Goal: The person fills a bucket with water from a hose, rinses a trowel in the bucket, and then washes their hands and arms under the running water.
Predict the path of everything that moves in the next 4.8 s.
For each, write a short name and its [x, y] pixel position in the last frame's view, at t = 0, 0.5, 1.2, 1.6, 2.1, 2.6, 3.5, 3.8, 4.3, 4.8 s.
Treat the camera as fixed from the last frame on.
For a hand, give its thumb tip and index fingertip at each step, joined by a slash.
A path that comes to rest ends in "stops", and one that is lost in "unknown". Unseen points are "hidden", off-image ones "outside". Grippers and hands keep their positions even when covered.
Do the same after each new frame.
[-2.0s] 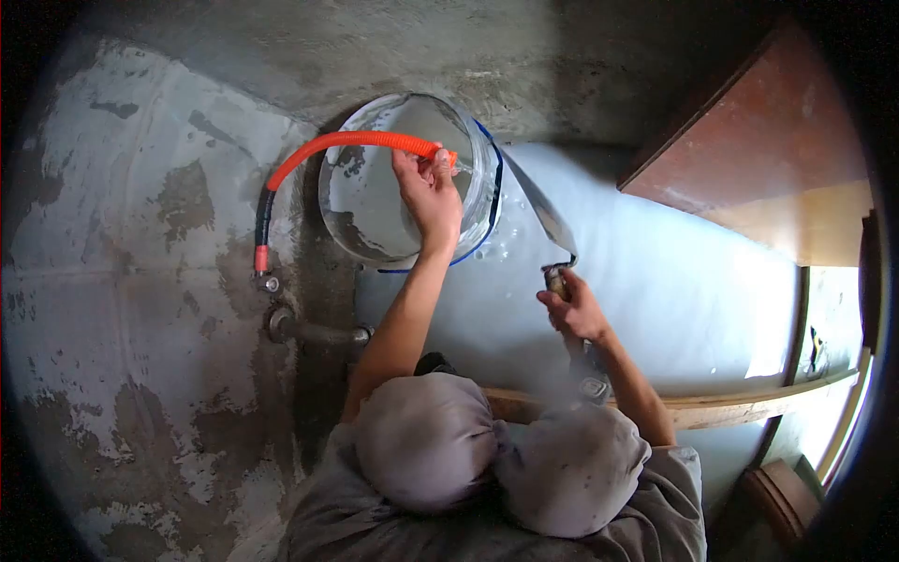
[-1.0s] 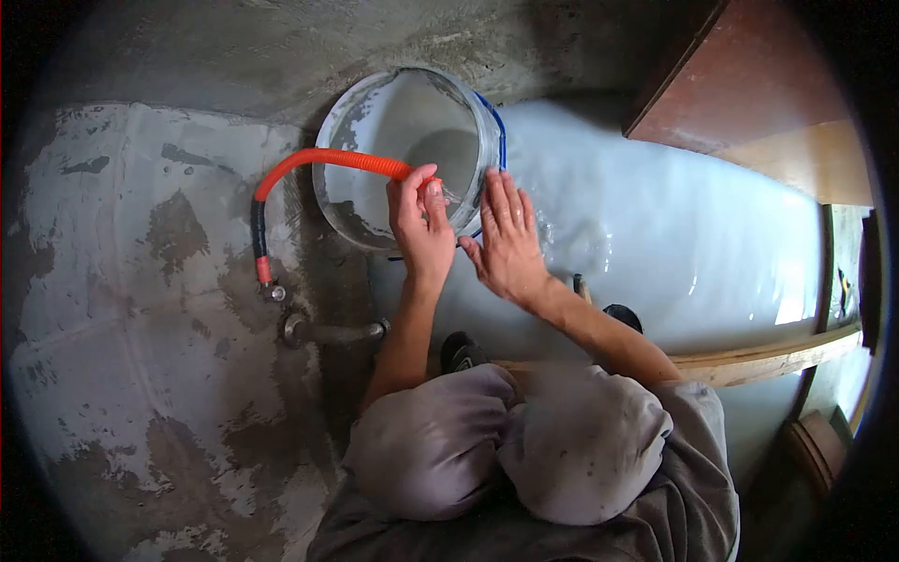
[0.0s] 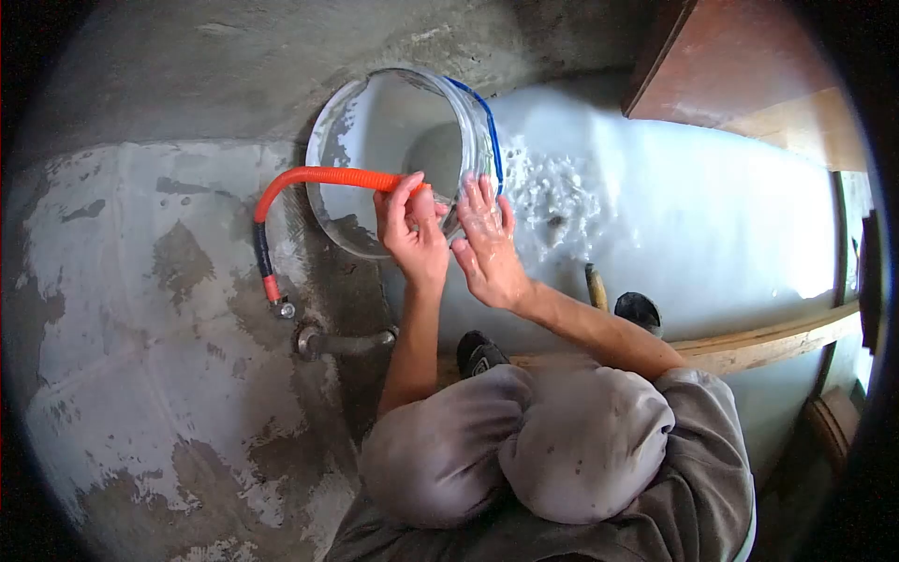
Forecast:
white bucket with blue handle: [402, 163] [402, 162] [400, 164] [395, 164] [398, 164] [398, 164] [396, 191] stops
left hand: [424, 193]/[419, 173] [423, 178]/[415, 161] [432, 164]/[423, 146] [427, 162]/[416, 145] [429, 164]/[418, 149] [429, 165]/[417, 148] [421, 194]/[414, 176] [422, 185]/[413, 166] [422, 185]/[410, 166] [427, 182]/[423, 155]
right hand: [457, 243]/[460, 198] [455, 242]/[453, 196] [445, 152]/[449, 102] [444, 146]/[451, 101] [431, 111]/[428, 76] [435, 113]/[429, 75] [454, 241]/[460, 191] [441, 171]/[446, 121] [440, 160]/[443, 119] [461, 176]/[461, 133]

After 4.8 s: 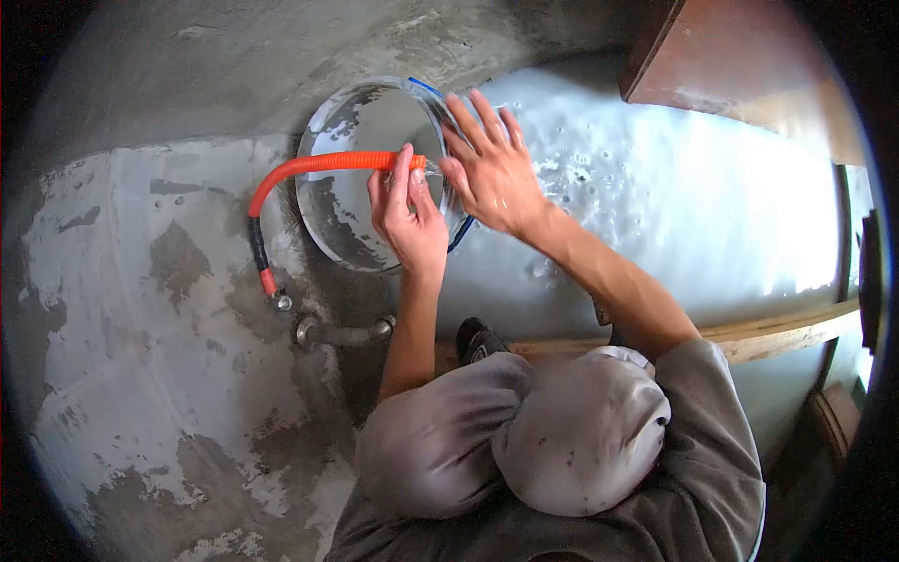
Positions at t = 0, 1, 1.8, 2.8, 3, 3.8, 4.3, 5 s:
orange corrugated hose: [295, 166] [287, 163] [290, 164] [287, 162] [287, 159] [276, 139] [284, 139] [286, 137]
left hand: [413, 174]/[407, 146] [436, 172]/[393, 125] [437, 170]/[406, 126] [441, 168]/[393, 121] [437, 169]/[387, 121] [407, 112]/[371, 76] [434, 108]/[373, 72] [395, 123]/[387, 79]
right hand: [448, 165]/[447, 121] [462, 206]/[451, 156] [474, 187]/[449, 145] [479, 165]/[447, 129] [456, 140]/[426, 104] [478, 136]/[440, 98] [492, 164]/[461, 122] [484, 143]/[451, 107]

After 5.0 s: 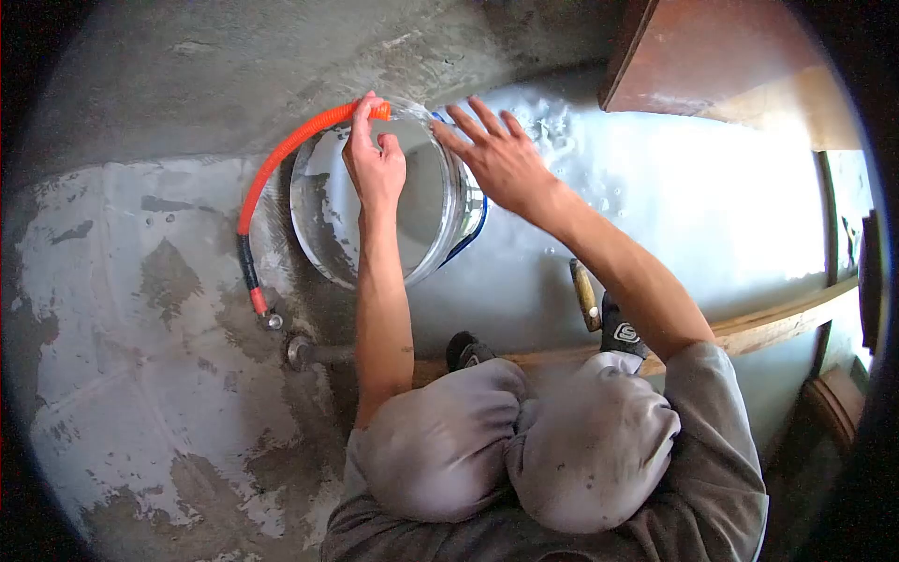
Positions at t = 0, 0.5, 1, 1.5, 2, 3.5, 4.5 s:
orange corrugated hose: [278, 153] [276, 156] [277, 158] [273, 150] [268, 153] [287, 175] [275, 173]
white bucket with blue handle: [386, 197] [385, 195] [387, 199] [383, 193] [382, 187] [399, 236] [397, 235]
left hand: [383, 139]/[375, 96] [382, 138]/[373, 94] [384, 133]/[374, 94] [382, 128]/[366, 92] [379, 126]/[364, 91] [425, 170]/[393, 141] [406, 178]/[389, 142]
right hand: [469, 156]/[437, 122] [465, 140]/[425, 110] [463, 279]/[467, 219] [437, 226]/[463, 172] [427, 161]/[432, 115] [514, 267]/[478, 245] [455, 155]/[420, 136]

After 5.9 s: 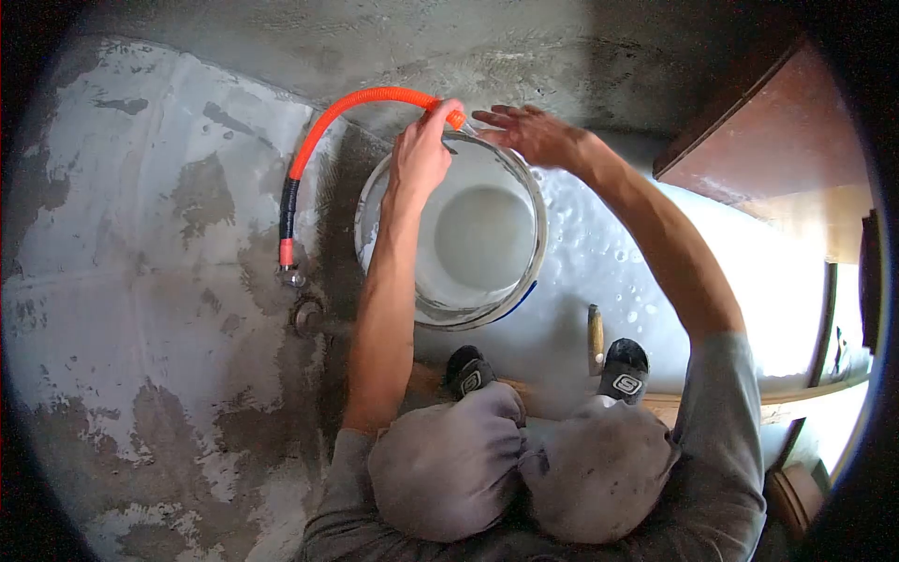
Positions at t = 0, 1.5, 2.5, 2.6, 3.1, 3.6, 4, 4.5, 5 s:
orange corrugated hose: [334, 110] [337, 150] [337, 147] [336, 146] [338, 147] [349, 144] [348, 143] [350, 141] [351, 135]
left hand: [429, 141]/[455, 106] [277, 282]/[295, 279] [287, 282]/[286, 265] [289, 282]/[286, 267] [493, 205]/[498, 201] [513, 187]/[518, 177] [509, 181]/[515, 179] [454, 157]/[472, 161] [419, 155]/[437, 143]
right hand: [506, 148]/[470, 135] [469, 193]/[446, 183] [475, 184]/[445, 185] [475, 185]/[445, 184] [470, 189]/[446, 183] [473, 189]/[451, 185] [468, 196]/[448, 186] [470, 201]/[449, 190] [451, 178]/[473, 164]

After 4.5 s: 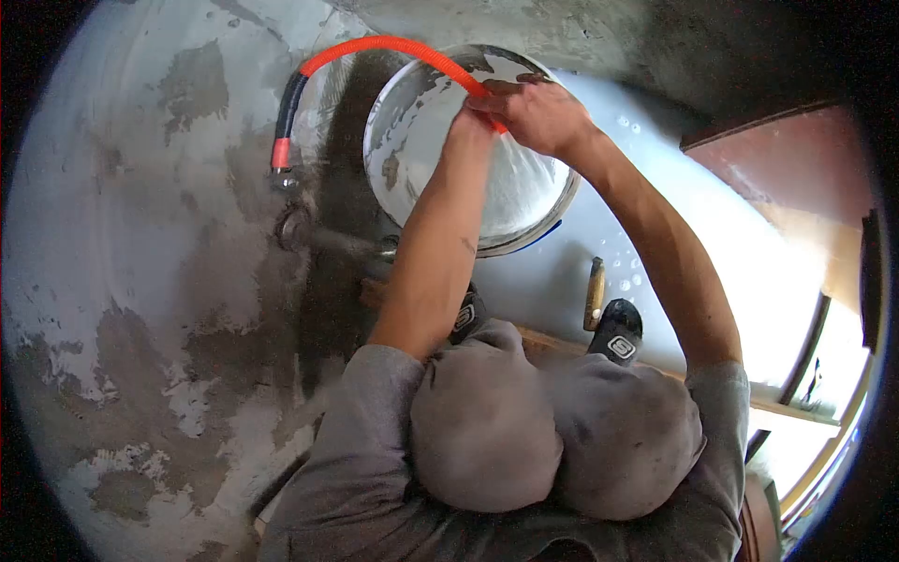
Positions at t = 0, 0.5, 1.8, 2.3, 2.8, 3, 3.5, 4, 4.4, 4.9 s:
left hand: [482, 77]/[501, 84] [447, 66]/[470, 57] outside [623, 62]/[630, 65] [566, 45]/[577, 49] [576, 52]/[581, 52] [580, 48]/[586, 54] [578, 25]/[584, 26] [593, 23]/[602, 23] outside
right hand: [501, 120]/[479, 105] [483, 93]/[508, 85] [628, 48]/[594, 38] [661, 86]/[652, 55] [634, 230]/[629, 208] [634, 197]/[635, 178] [641, 190]/[644, 172] [623, 301]/[623, 282] [627, 270]/[625, 242] [644, 203]/[670, 129]

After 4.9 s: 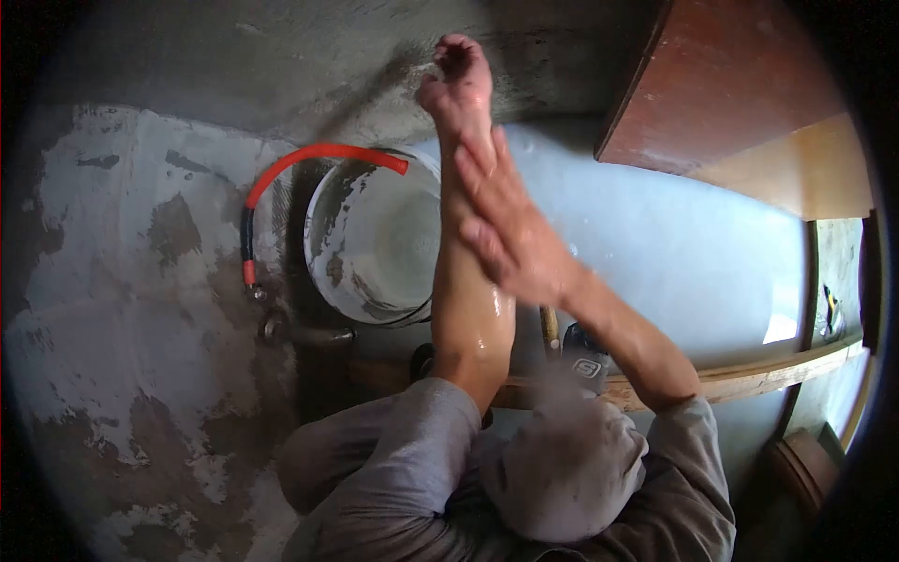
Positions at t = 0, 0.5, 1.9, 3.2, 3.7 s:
left hand: [414, 72]/[418, 61] [379, 70]/[374, 41] [352, 132]/[406, 56] [341, 149]/[387, 81] [342, 151]/[391, 82]
right hand: [468, 247]/[466, 175] [462, 269]/[489, 200] [487, 162]/[476, 136] [470, 194]/[478, 178] [475, 198]/[482, 182]

